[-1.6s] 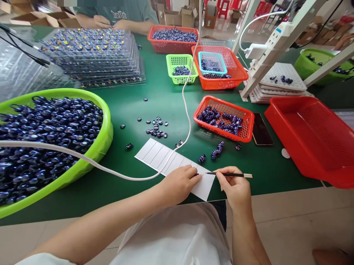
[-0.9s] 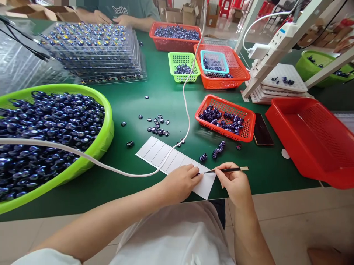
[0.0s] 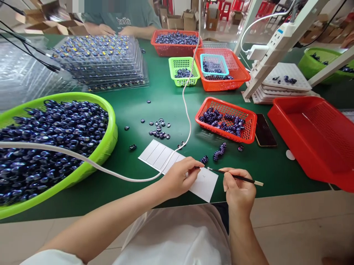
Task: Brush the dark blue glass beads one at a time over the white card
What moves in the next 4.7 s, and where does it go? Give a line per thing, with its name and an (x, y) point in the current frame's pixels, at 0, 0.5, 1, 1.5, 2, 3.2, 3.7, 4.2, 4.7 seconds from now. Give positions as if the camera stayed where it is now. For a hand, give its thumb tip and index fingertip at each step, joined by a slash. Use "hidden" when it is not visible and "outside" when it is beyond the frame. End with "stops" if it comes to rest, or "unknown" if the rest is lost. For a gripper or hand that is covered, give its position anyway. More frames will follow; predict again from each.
thin black brush with pale end: (237, 177) (241, 182) (233, 184) (231, 183) (231, 184) (232, 185) (236, 181) (235, 179) (226, 177)
left hand: (199, 169)/(205, 168) (207, 176)/(204, 170) (205, 176)/(202, 171) (205, 176)/(202, 172) (205, 176)/(202, 172) (205, 176)/(202, 173) (197, 162)/(199, 147) (203, 162)/(206, 159) (191, 187)/(200, 187)
right hand: (227, 172)/(232, 174) (228, 177)/(232, 179) (218, 180)/(221, 179) (217, 180)/(219, 179) (216, 180)/(219, 178) (217, 181)/(218, 180) (224, 177)/(228, 177) (220, 175)/(223, 174) (214, 176)/(215, 178)

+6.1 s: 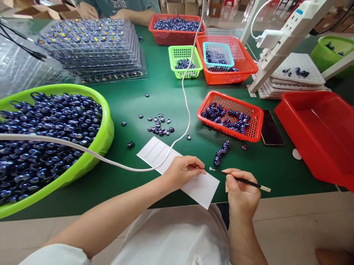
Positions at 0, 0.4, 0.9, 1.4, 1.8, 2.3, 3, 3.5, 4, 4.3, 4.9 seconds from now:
thin black brush with pale end: (241, 180) (242, 180) (241, 179) (243, 182) (243, 182) (235, 185) (233, 185) (234, 190) (233, 184) (251, 185) (254, 186)
left hand: (205, 173)/(203, 170) (205, 171)/(204, 169) (202, 168)/(206, 163) (205, 164)/(208, 161) (204, 170)/(209, 164) (206, 174)/(205, 167) (205, 173)/(205, 168) (205, 172)/(205, 167) (205, 171)/(206, 166) (180, 149)/(181, 134) (215, 164)/(215, 165)
right hand: (227, 174)/(233, 176) (228, 174)/(234, 175) (229, 174)/(235, 175) (230, 175)/(236, 177) (229, 176)/(234, 178) (219, 180)/(222, 179) (217, 179)/(220, 178) (217, 183)/(219, 181) (217, 179)/(220, 179) (237, 175)/(243, 179) (241, 176)/(248, 179)

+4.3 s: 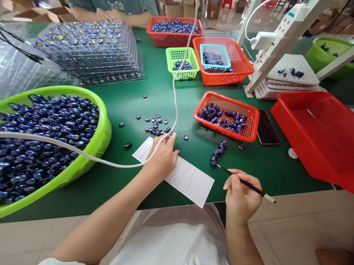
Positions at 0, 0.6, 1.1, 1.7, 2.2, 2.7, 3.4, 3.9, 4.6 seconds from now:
thin black brush with pale end: (247, 184) (249, 185) (247, 183) (217, 177) (215, 176) (216, 177) (215, 176) (236, 182) (236, 181)
left hand: (177, 149)/(178, 135) (212, 164)/(212, 165) (205, 162)/(211, 165) (177, 188)/(189, 188) (179, 190)/(190, 187) (178, 188)/(189, 187) (179, 189)/(190, 187) (193, 173)/(203, 171) (200, 170)/(205, 170)
right hand: (233, 175)/(239, 178) (236, 176)/(243, 178) (234, 174)/(240, 177) (204, 178)/(206, 178) (202, 176)/(205, 177) (204, 179)/(205, 178) (203, 177)/(205, 178) (222, 178)/(228, 179) (223, 176)/(229, 177)

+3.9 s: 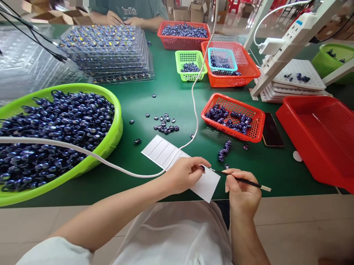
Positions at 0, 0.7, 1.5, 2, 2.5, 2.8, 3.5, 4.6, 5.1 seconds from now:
thin black brush with pale end: (242, 180) (242, 179) (241, 181) (239, 182) (237, 183) (227, 192) (238, 187) (265, 186) (240, 179)
left hand: (200, 170)/(210, 169) (206, 167)/(212, 168) (210, 172)/(213, 168) (210, 172)/(214, 168) (210, 172)/(213, 168) (209, 170)/(211, 167) (207, 172)/(212, 168) (219, 172)/(223, 171) (192, 168)/(195, 171)
right hand: (228, 176)/(234, 177) (229, 174)/(235, 175) (226, 176)/(230, 176) (223, 177)/(226, 177) (222, 178)/(224, 176) (216, 186)/(214, 183) (221, 178)/(221, 177) (255, 178)/(255, 179) (228, 175)/(230, 175)

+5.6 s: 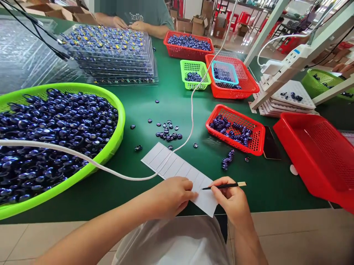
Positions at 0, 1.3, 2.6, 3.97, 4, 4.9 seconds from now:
thin black brush with pale end: (224, 186) (254, 190) (242, 202) (237, 209) (238, 209) (255, 199)
left hand: (187, 199)/(195, 201) (219, 185)/(215, 184) (212, 184)/(216, 171) (212, 182)/(215, 169) (212, 182)/(215, 169) (184, 154)/(191, 145)
right hand: (212, 187)/(213, 187) (243, 185)/(248, 187) (224, 194)/(229, 191) (223, 197)/(223, 197) (223, 197)/(225, 197) (240, 189)/(245, 192)

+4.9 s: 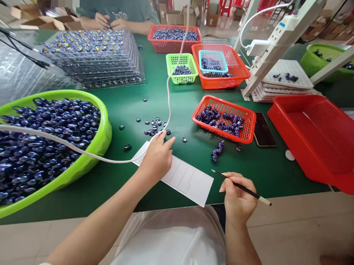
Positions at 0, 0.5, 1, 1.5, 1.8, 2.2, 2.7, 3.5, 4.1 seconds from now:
thin black brush with pale end: (242, 187) (251, 191) (249, 188) (247, 187) (236, 183) (212, 182) (211, 182) (214, 175) (217, 177)
left hand: (171, 149)/(178, 140) (218, 163)/(218, 162) (202, 164)/(204, 167) (199, 167)/(203, 169) (187, 170)/(194, 171) (169, 199)/(185, 193) (170, 198)/(185, 193) (174, 192)/(190, 189) (175, 192)/(189, 187)
right hand: (227, 179)/(232, 181) (239, 180)/(245, 184) (235, 179)/(240, 182) (234, 178)/(239, 181) (223, 179)/(227, 179) (199, 184)/(201, 184) (200, 183)/(201, 183) (201, 177)/(204, 177) (205, 178)/(209, 179)

